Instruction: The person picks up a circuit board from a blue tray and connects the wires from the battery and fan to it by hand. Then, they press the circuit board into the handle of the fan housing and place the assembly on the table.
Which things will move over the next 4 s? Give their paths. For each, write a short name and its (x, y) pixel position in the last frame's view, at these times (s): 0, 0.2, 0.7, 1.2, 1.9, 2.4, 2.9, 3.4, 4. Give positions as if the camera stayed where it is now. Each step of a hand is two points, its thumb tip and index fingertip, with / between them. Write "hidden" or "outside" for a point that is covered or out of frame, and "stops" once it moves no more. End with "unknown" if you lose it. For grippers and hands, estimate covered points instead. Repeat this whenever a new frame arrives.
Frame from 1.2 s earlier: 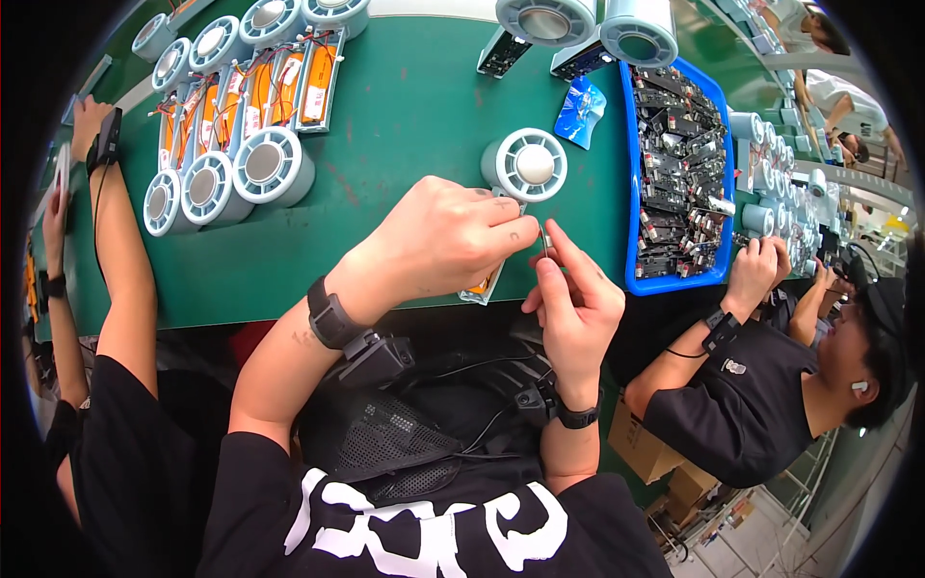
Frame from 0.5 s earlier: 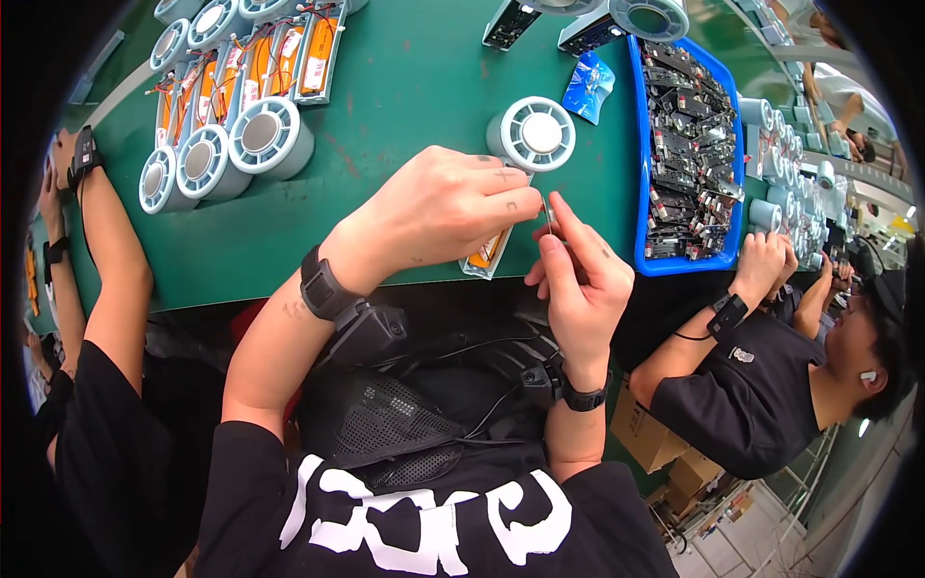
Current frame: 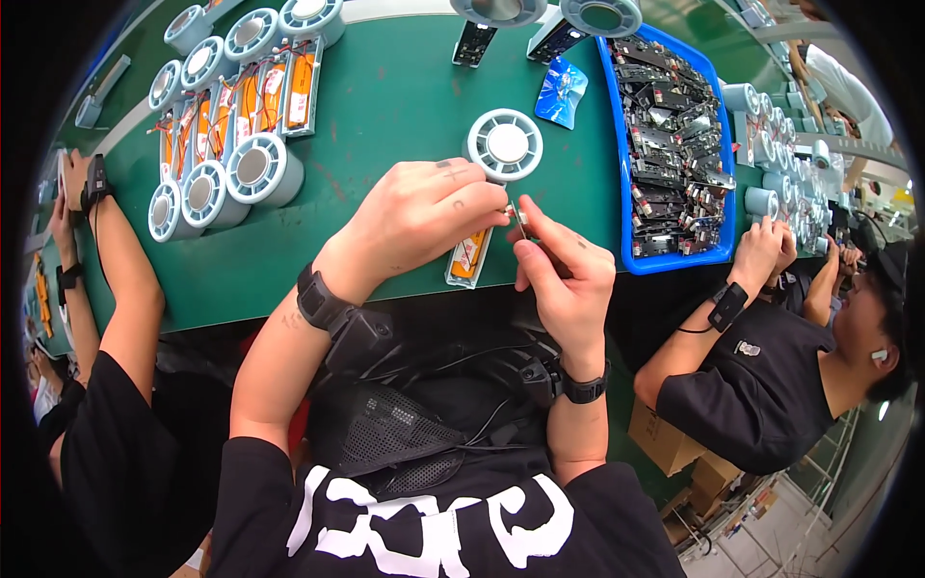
left hand: (496, 218)/(496, 203) (498, 218)/(512, 198) (493, 223)/(508, 204) (486, 219)/(497, 185) (465, 200)/(473, 188) (477, 199)/(477, 190) (455, 228)/(462, 196) (465, 238)/(478, 194) (461, 242)/(452, 233)
right hand: (515, 245)/(520, 199) (510, 247)/(515, 200) (520, 243)/(514, 202) (518, 229)/(512, 190) (506, 231)/(508, 195) (499, 239)/(514, 201) (500, 229)/(514, 189) (497, 223)/(513, 185) (493, 219)/(509, 183)

